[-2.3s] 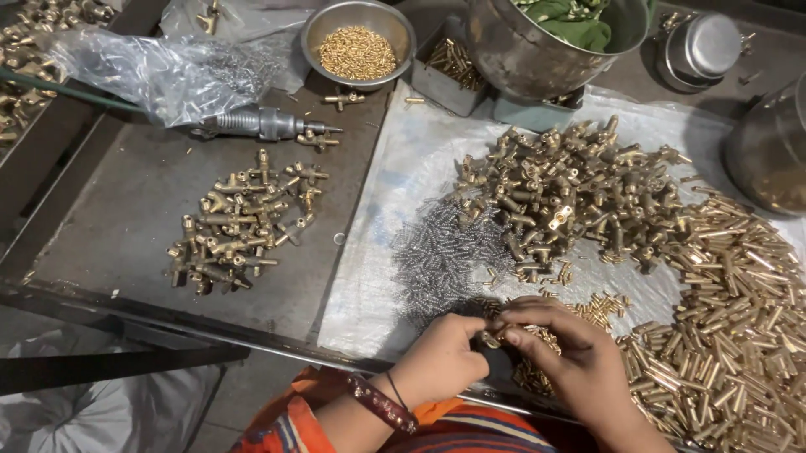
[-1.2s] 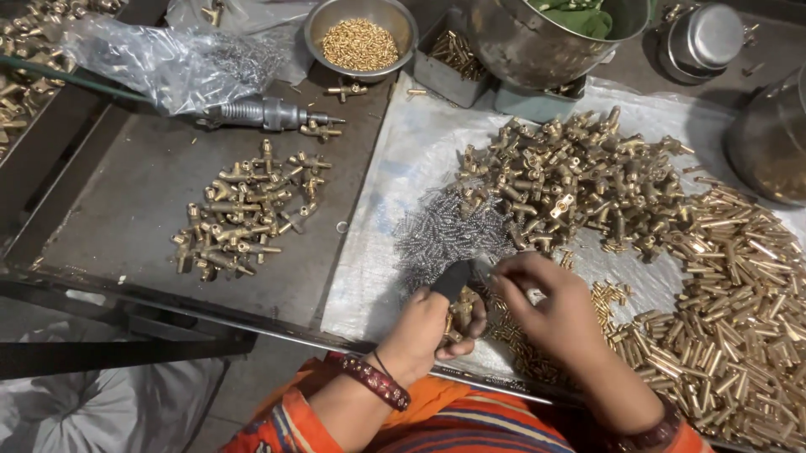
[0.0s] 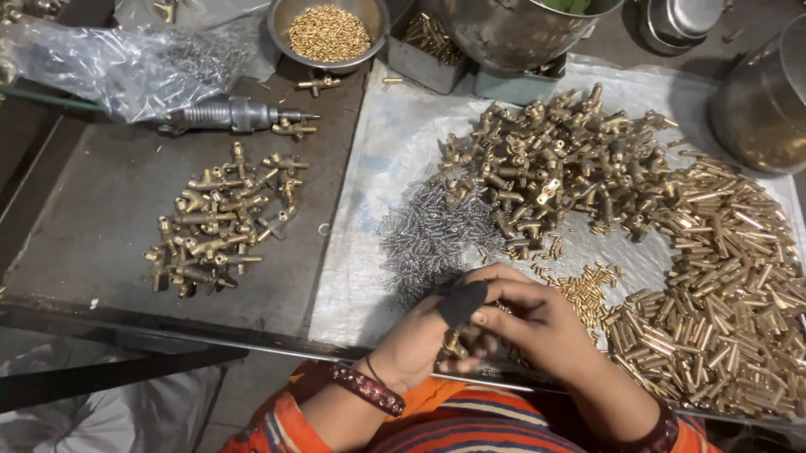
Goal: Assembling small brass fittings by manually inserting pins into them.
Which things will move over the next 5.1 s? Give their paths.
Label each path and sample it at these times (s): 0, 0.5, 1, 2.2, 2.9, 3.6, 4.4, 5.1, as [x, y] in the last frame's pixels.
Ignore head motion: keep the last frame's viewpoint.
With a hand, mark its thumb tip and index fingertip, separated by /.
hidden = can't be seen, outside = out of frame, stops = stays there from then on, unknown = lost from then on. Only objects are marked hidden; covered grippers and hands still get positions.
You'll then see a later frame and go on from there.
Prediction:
brass valve fitting: [458, 342] [458, 320] [456, 319] [456, 330] hidden hidden hidden hidden
brass valve fitting: hidden hidden hidden hidden hidden hidden [508, 299] [403, 273]
left hand: [473, 291]/[503, 310] [467, 291]/[483, 329] [451, 271]/[476, 318] [456, 295]/[476, 313] [386, 257]/[382, 243] [264, 193]/[272, 146] [505, 328]/[505, 289] [419, 293]/[419, 268]
right hand: [478, 315]/[465, 302] [577, 256]/[577, 244] [565, 260]/[571, 251] [483, 321]/[484, 305] [507, 312]/[508, 299] [564, 253]/[567, 219] [537, 314]/[537, 284] [554, 344]/[541, 324]

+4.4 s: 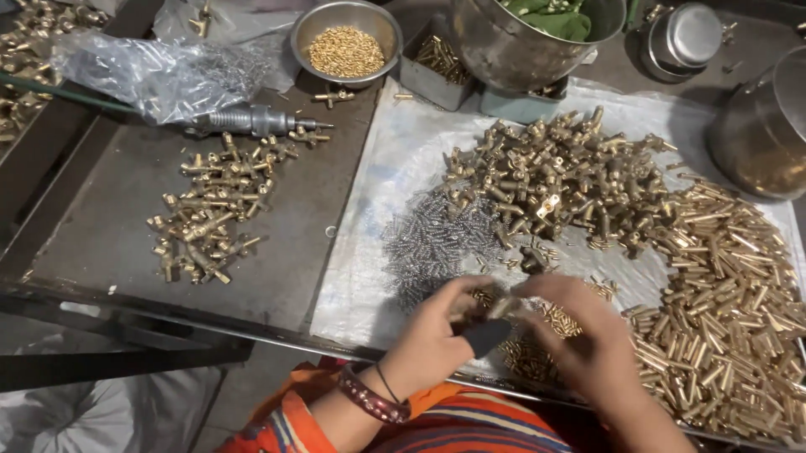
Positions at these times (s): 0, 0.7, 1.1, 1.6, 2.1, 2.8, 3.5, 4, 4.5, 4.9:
brass valve fitting: [501, 306] [403, 277] [496, 318] [488, 313] [490, 327] [499, 337] [481, 315] [487, 316] [497, 334] [499, 333]
long brass pin: hidden hidden hidden hidden hidden hidden hidden [540, 313] [509, 321] [509, 320]
left hand: [498, 333]/[499, 296] [416, 296]/[418, 273] [489, 343]/[503, 316] [485, 338]/[507, 316] [493, 348]/[513, 330] [488, 356]/[503, 333] [490, 336]/[509, 320] [490, 343]/[503, 320] [492, 357]/[507, 347] [490, 360]/[506, 343]
right hand: [528, 321]/[529, 292] [546, 353]/[533, 333] [529, 313]/[528, 295] [532, 309]/[529, 294] [525, 317]/[521, 299] [524, 343]/[522, 326] [642, 322]/[634, 301] [549, 319]/[543, 303] [526, 317]/[513, 311] [526, 323]/[509, 314]

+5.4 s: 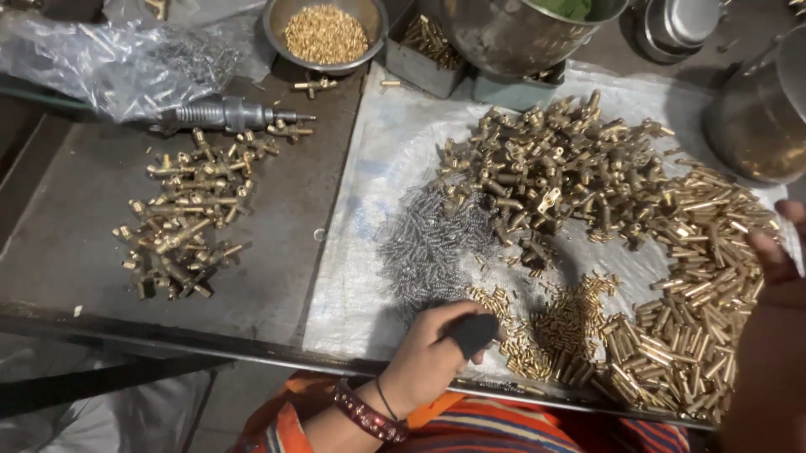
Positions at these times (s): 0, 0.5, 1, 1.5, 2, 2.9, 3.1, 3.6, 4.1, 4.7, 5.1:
brass valve fitting: [487, 335] [476, 335] [465, 335] [468, 337] [474, 346] hidden hidden hidden hidden hidden hidden
left hand: [488, 333]/[499, 333] [476, 310]/[494, 328] [461, 289]/[479, 320] [467, 292]/[485, 318] [473, 304]/[493, 326] [230, 338]/[217, 335] [225, 341]/[216, 338] [226, 327]/[226, 324] [248, 331]/[240, 318] [506, 349]/[517, 332] [484, 340]/[484, 289]
right hand: [745, 276]/[743, 252] [519, 301]/[501, 280] [489, 332]/[489, 317] [492, 333]/[495, 318] [499, 345]/[502, 328] [584, 341]/[575, 315] [580, 343]/[575, 312] [748, 284]/[760, 256] [577, 319]/[588, 268] [554, 284]/[565, 259] [562, 274]/[566, 256]

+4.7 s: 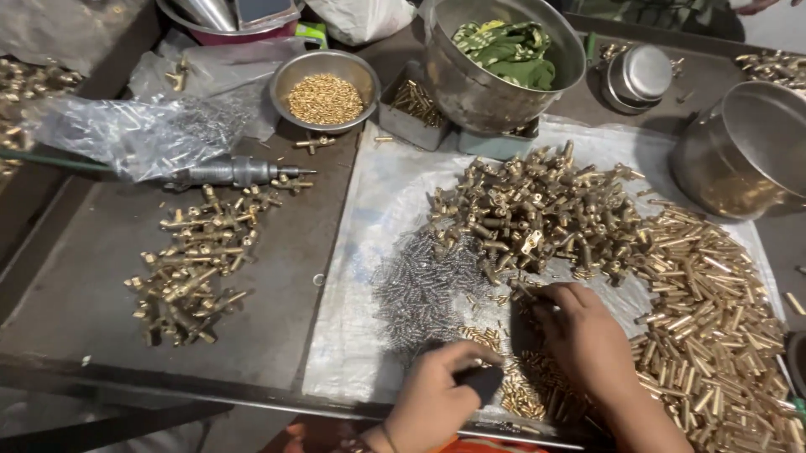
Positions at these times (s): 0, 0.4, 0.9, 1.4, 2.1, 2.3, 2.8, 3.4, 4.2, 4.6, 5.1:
brass valve fitting: [529, 292] [532, 288] [478, 369] [473, 376] [467, 368] [465, 365] [477, 367] [478, 376] [455, 370] [470, 311] [467, 295]
left hand: [492, 381]/[503, 364] [470, 373]/[470, 322] [487, 384]/[490, 361] [475, 399]/[489, 388] [483, 389]/[495, 370] [481, 384]/[492, 372] [482, 394]/[502, 364] [480, 395]/[490, 379] [465, 338]/[478, 368] [475, 261]/[493, 298] [467, 260]/[483, 297]
right hand: [538, 316]/[547, 291] [544, 307]/[547, 289] [531, 340]/[528, 316] [496, 390]/[494, 375] [647, 289]/[646, 272] [651, 287]/[647, 265] [540, 368]/[536, 355] [506, 364]/[497, 355] [672, 356]/[665, 339] [516, 299]/[511, 286] [513, 296]/[511, 281]

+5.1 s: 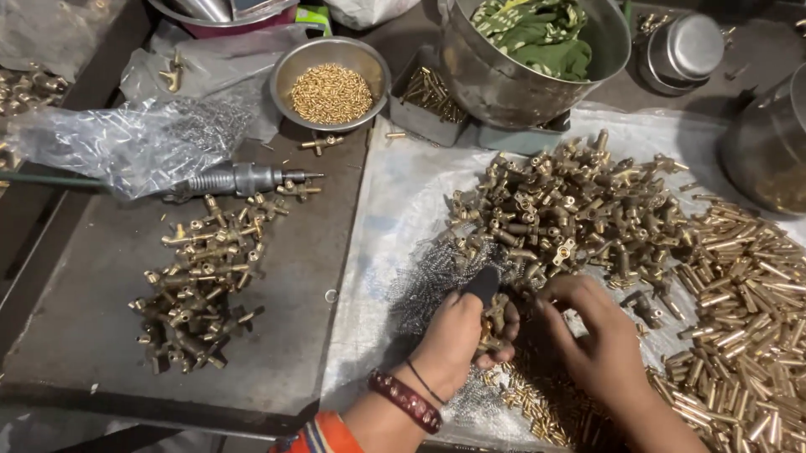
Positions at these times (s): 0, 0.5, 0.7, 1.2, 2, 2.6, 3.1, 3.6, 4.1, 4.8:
brass valve fitting: [494, 322] [498, 359] [502, 360] hidden hidden hidden hidden hidden hidden hidden
brass valve fitting: [642, 308] [642, 308] [642, 307] [641, 302] [505, 288] [507, 305] [500, 296] [504, 296] [530, 324] [521, 310]
left hand: [490, 276]/[510, 319] [507, 302]/[509, 334] [529, 317]/[531, 351] [549, 344]/[553, 330] [518, 304]/[518, 291] [529, 318]/[532, 306] [523, 307]/[525, 297] [523, 310]/[530, 295] [529, 342]/[542, 316] [538, 326]/[542, 310]
right hand: [543, 315]/[540, 299] [523, 350]/[528, 333] [622, 311]/[623, 298] [646, 320]/[648, 291] [543, 300]/[541, 285] [541, 302]/[547, 292] [552, 298]/[550, 277] [546, 299]/[544, 284] [579, 314]/[570, 295] [678, 311]/[692, 301]

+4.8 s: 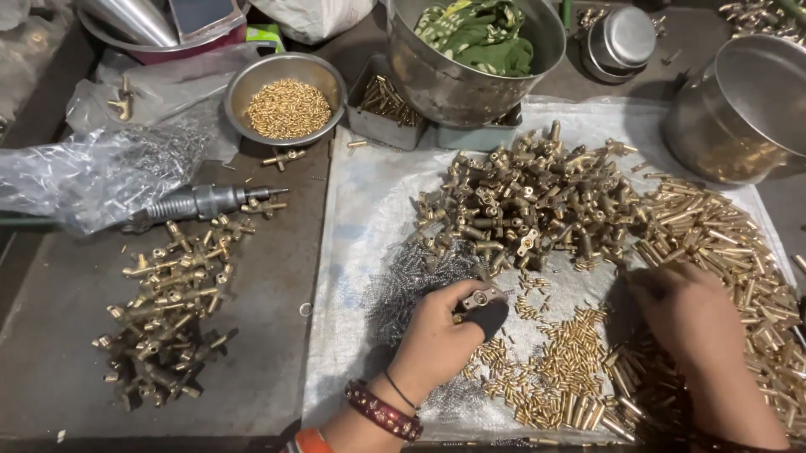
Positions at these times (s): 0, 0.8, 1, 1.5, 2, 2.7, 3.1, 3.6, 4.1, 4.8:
brass valve fitting: [482, 298] [499, 328] [493, 327] [478, 326] [462, 324] [461, 342] hidden hidden hidden hidden
brass valve fitting: hidden hidden hidden hidden hidden hidden hidden [532, 290] [499, 365] [513, 385]
left hand: [500, 312]/[504, 296] [510, 348]/[512, 323] [511, 333]/[508, 351] [489, 308]/[503, 322] [458, 274]/[480, 302] [477, 297]/[493, 308] [239, 316]/[213, 286] [495, 380]/[493, 338] [489, 406]/[489, 349] [492, 410]/[510, 376]
right hand: [634, 285]/[646, 275] [534, 318]/[523, 302] [529, 339]/[519, 307] [561, 285]/[558, 267] [503, 327]/[503, 306] [495, 333]/[502, 312] [611, 289]/[602, 262] [548, 314]/[540, 281] [530, 375]/[524, 359] [547, 387]/[548, 365]

